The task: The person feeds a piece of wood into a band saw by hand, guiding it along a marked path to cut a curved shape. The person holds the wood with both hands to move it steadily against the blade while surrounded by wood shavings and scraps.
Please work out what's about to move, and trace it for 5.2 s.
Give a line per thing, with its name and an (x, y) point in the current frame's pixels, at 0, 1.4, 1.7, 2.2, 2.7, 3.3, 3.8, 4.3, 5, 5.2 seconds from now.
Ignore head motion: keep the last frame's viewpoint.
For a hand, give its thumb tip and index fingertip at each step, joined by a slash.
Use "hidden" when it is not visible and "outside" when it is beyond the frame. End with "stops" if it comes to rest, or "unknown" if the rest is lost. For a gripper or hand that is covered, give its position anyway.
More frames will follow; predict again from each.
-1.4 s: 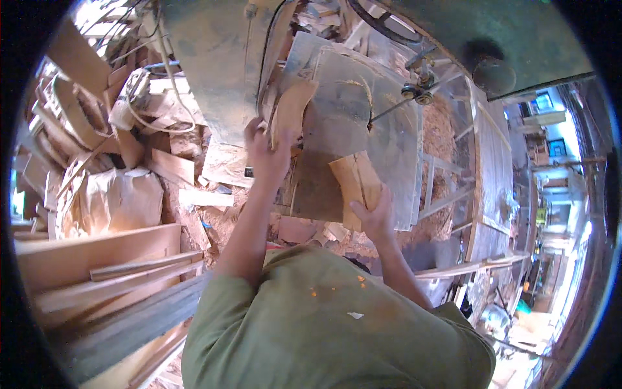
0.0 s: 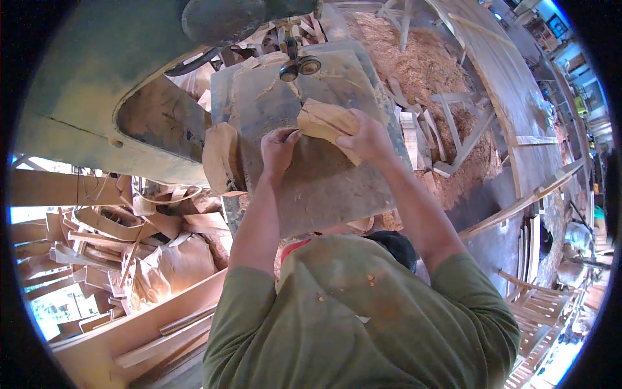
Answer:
left hand: (296, 133)/(294, 129) (297, 128)/(287, 129) (297, 128)/(286, 129) (298, 128)/(287, 129) (296, 127)/(285, 129) stops
right hand: (340, 139)/(350, 111) (339, 135)/(346, 109) (339, 135)/(347, 109) (339, 133)/(347, 109) (339, 132)/(349, 106) (341, 131)/(349, 106) (342, 131)/(347, 107) (343, 128)/(347, 104) stops

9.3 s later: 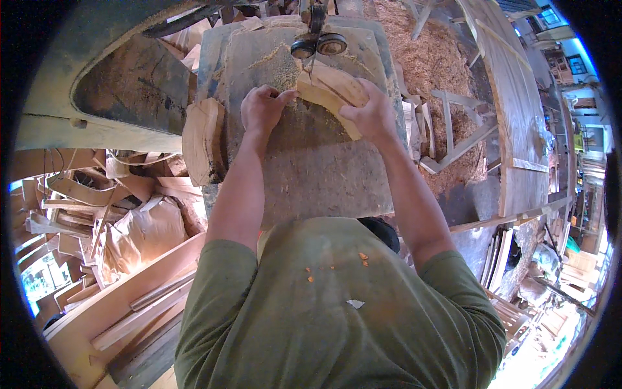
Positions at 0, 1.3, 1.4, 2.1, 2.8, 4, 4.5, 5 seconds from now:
curved wood block with dark streak: (332, 90) (334, 86) (334, 86) (336, 87) (348, 86) (370, 143) (355, 149) (357, 151)
small wood offcut: hidden hidden hidden (305, 80) (295, 62) (258, 200) hidden hidden
left hand: (294, 95)/(276, 98) (295, 92)/(271, 93) (295, 92)/(270, 94) (296, 89)/(273, 95) (275, 47)/(267, 69) (247, 213)/(242, 215) (194, 267)/(191, 270) (240, 250)/(236, 250)
right hand: (345, 106)/(353, 83) (344, 104)/(351, 80) (344, 105)/(352, 80) (343, 102)/(350, 79) (354, 98)/(366, 76) (397, 160)/(391, 147) (366, 173)/(367, 155) (367, 181)/(370, 159)

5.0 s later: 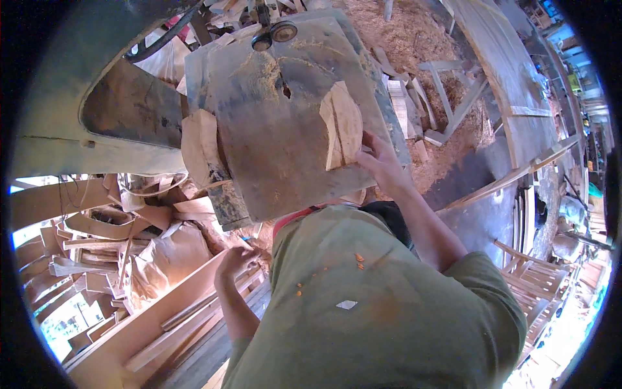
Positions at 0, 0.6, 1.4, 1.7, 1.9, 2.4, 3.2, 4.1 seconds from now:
curved wood block with dark streak: (341, 125) (328, 128) (302, 91) (303, 85) (300, 83) (298, 77) stops
left hand: (258, 253)/(255, 255) (301, 172)/(298, 167) (266, 104)/(262, 102) stops
right hand: (357, 150)/(357, 131) (362, 97)/(362, 89) (324, 51)/(323, 55) (322, 42)/(319, 44) (315, 39)/(315, 41) (311, 33)/(307, 36) (310, 34)/(307, 36) (306, 32)/(302, 33)

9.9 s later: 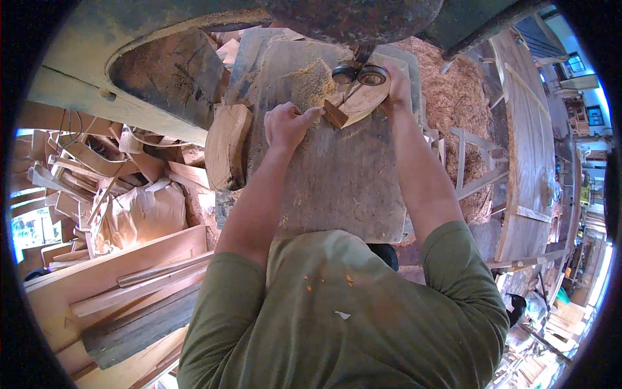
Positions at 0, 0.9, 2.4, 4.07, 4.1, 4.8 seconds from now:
curved wood block with dark streak: (361, 100) (364, 99) (367, 96) (374, 175) (374, 175) (368, 175)
small wood offcut: hidden (336, 112) (340, 107) (290, 104) (292, 113) (203, 255)
left hand: (321, 113)/(297, 122) (324, 108)/(298, 116) (329, 107)/(303, 115) (283, 102)/(277, 101) (282, 112)/(274, 112) (198, 256)/(191, 254)
right hand: (385, 63)/(379, 62) (387, 61)/(382, 59) (395, 57)/(385, 55) (426, 185)/(411, 170) (430, 190)/(413, 175) (378, 202)/(398, 172)

